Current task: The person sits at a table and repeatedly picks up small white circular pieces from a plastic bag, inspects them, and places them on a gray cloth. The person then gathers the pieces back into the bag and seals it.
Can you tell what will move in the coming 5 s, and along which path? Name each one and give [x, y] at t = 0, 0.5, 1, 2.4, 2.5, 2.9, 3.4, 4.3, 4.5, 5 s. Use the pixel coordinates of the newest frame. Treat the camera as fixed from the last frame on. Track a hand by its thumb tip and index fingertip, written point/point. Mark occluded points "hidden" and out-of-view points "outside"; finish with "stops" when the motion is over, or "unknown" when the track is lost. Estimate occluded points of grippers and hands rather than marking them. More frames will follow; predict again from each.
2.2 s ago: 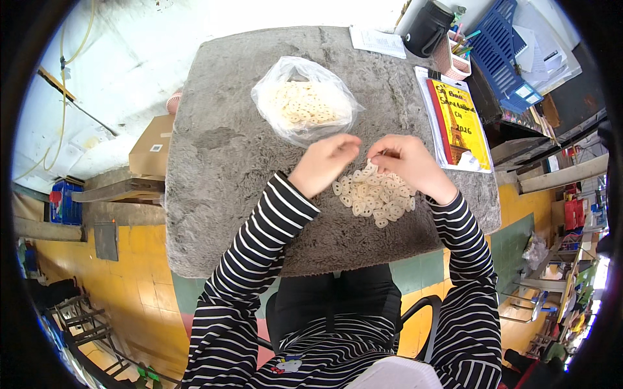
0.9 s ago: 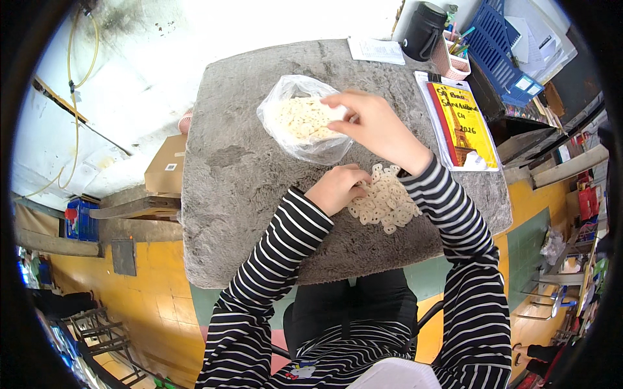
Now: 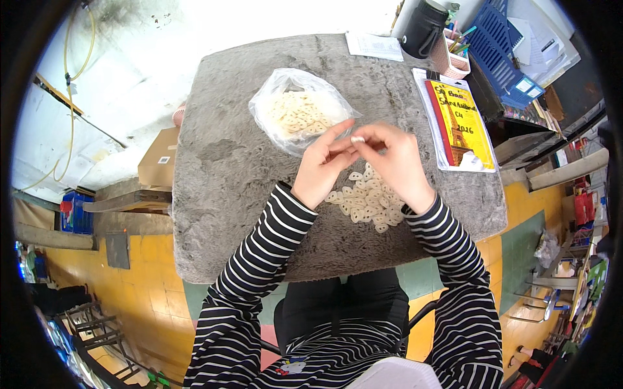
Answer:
small handful of cream buttons: hidden hidden hidden [362, 177] [363, 171] [353, 171] [347, 165] [340, 161] [336, 161] [331, 158]
left hand: [351, 156]/[355, 129] [357, 192]/[358, 181] [358, 164]/[356, 166] [337, 144]/[341, 140] [346, 148]/[351, 146] [347, 149]/[370, 156] [343, 140]/[371, 148] [330, 140]/[356, 141] [331, 138]/[356, 139] [311, 131]/[350, 133]
right hand: [360, 143]/[357, 133] [375, 157]/[369, 135] [379, 172]/[375, 167] [361, 186]/[357, 174] [363, 179]/[359, 168] [364, 174]/[351, 161] [378, 125]/[364, 119] [355, 161]/[343, 147] [357, 159]/[350, 150] [332, 127]/[323, 105]

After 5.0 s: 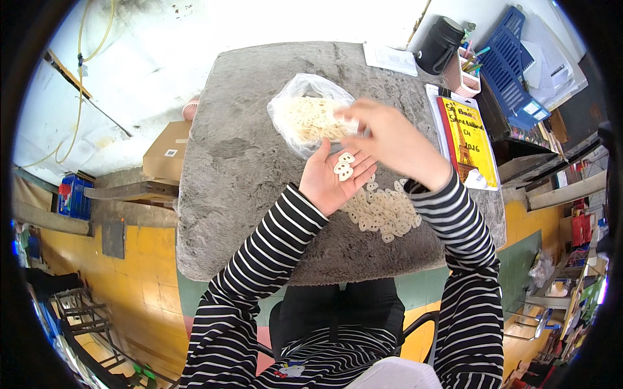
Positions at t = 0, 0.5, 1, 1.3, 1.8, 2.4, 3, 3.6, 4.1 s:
small handful of cream buttons: [344, 166] [342, 176] [337, 185] [333, 181] [325, 173] [316, 164] hidden hidden hidden
large handful of cream buttons: hidden hidden hidden hidden hidden hidden hidden [372, 190] [387, 167]
left hand: [325, 138]/[364, 143] [334, 141]/[360, 147] [349, 155]/[355, 161] [357, 163]/[360, 167] [363, 191]/[356, 184] [330, 131]/[341, 136] [302, 75]/[325, 87] [361, 147]/[365, 155] [363, 161]/[381, 176]
right hand: [349, 136]/[342, 114] [345, 132]/[342, 118] [375, 189]/[372, 180] [379, 149]/[376, 142] [364, 187]/[362, 169] [370, 134]/[362, 115] [427, 194]/[431, 175] [370, 196]/[375, 171] [387, 154]/[377, 151]

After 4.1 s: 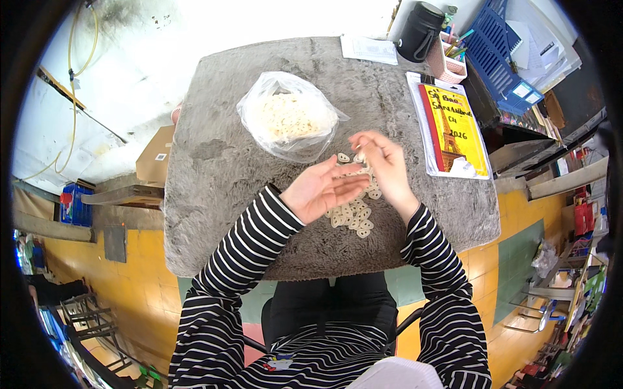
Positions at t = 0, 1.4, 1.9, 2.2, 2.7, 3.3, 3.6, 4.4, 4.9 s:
large handful of cream buttons: [361, 159] [339, 175] [342, 175] [339, 172] [337, 171] [339, 174] [330, 174] stops
left hand: [337, 155]/[357, 168] [340, 159]/[352, 160] [344, 165]/[355, 161] [340, 161]/[351, 158] [339, 158]/[349, 157] [342, 161]/[352, 161] [337, 158]/[346, 159] [336, 155]/[350, 154] [329, 146]/[344, 148]
right hand: [361, 145]/[350, 143] [376, 155]/[369, 150] [323, 110]/[319, 99] [343, 148]/[335, 135] [356, 152]/[351, 146] [325, 113]/[321, 97] [348, 162]/[339, 153] [344, 140]/[336, 127] [344, 152]/[344, 147]

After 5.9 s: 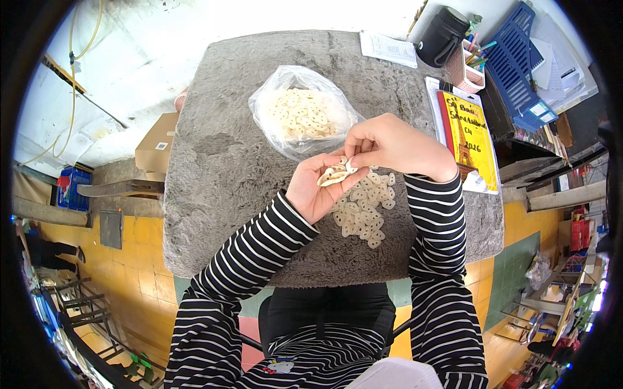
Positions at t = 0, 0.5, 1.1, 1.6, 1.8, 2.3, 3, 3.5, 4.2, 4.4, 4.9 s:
left hand: [337, 155]/[357, 149] [330, 142]/[363, 146] [309, 138]/[355, 150] [308, 135]/[353, 144] [313, 136]/[349, 145] [342, 148]/[362, 148] [322, 140]/[363, 150] [327, 137]/[371, 146] [316, 139]/[361, 145] [313, 135]/[360, 141] [307, 134]/[349, 143]
right hand: [357, 162]/[354, 155] [342, 113]/[338, 95] [351, 168]/[345, 160] [345, 172]/[337, 163] [342, 170]/[337, 161] [359, 154]/[357, 149] [356, 159]/[343, 144] [368, 160]/[362, 155] [347, 172]/[342, 161] [350, 167]/[347, 158] [331, 175]/[324, 166]

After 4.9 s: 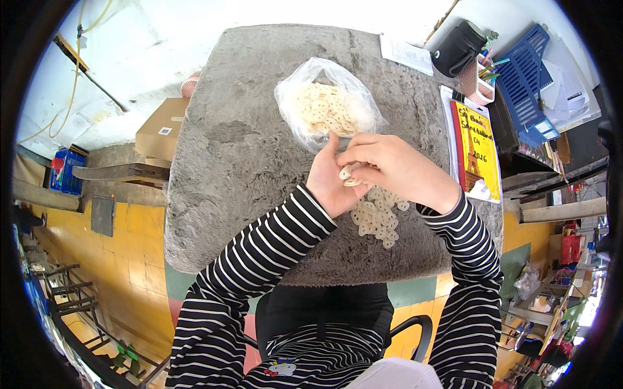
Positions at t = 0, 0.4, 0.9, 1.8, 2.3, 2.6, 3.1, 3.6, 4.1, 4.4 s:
large handful of cream buttons: [349, 176] [356, 178] [351, 182] [363, 163] hidden hidden hidden hidden hidden hidden
small handful of cream buttons: hidden hidden hidden hidden hidden hidden [396, 166] [369, 186] stops
left hand: [328, 130]/[372, 143] [333, 131]/[375, 141] [333, 133]/[383, 144] [369, 168]/[383, 135] [329, 102]/[324, 71] [333, 99]/[335, 78] [375, 153]/[386, 162] [370, 160]/[391, 174] [382, 166]/[397, 177] [382, 167]/[398, 175]
right hand: [356, 174]/[348, 164] [359, 163]/[357, 157] [361, 187]/[351, 177] [428, 219]/[425, 207] [370, 119]/[366, 103] [392, 147]/[393, 128] [396, 172]/[398, 165] [380, 193]/[375, 174] [400, 178]/[396, 171] [401, 158]/[396, 155]

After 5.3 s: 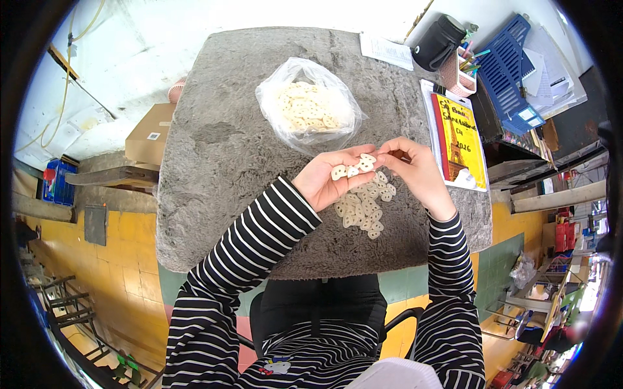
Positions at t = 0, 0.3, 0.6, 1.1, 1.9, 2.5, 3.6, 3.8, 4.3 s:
small handful of cream buttons: [352, 168] [356, 174] [350, 169] [341, 169] [334, 161] [326, 170] hidden hidden hidden
left hand: [359, 156]/[373, 151] [363, 162]/[372, 157] [353, 155]/[369, 147] [353, 150]/[365, 138] [317, 124]/[361, 126] [337, 135]/[357, 142] [288, 69]/[313, 86] [336, 143]/[339, 144] [360, 177]/[364, 166]
right hand: [380, 160]/[378, 156] [373, 168]/[371, 160] [360, 117]/[360, 109] [356, 164]/[356, 150] [342, 158]/[335, 140] [352, 94]/[352, 78] [374, 154]/[375, 127] [362, 216]/[372, 170] [379, 167]/[379, 162]

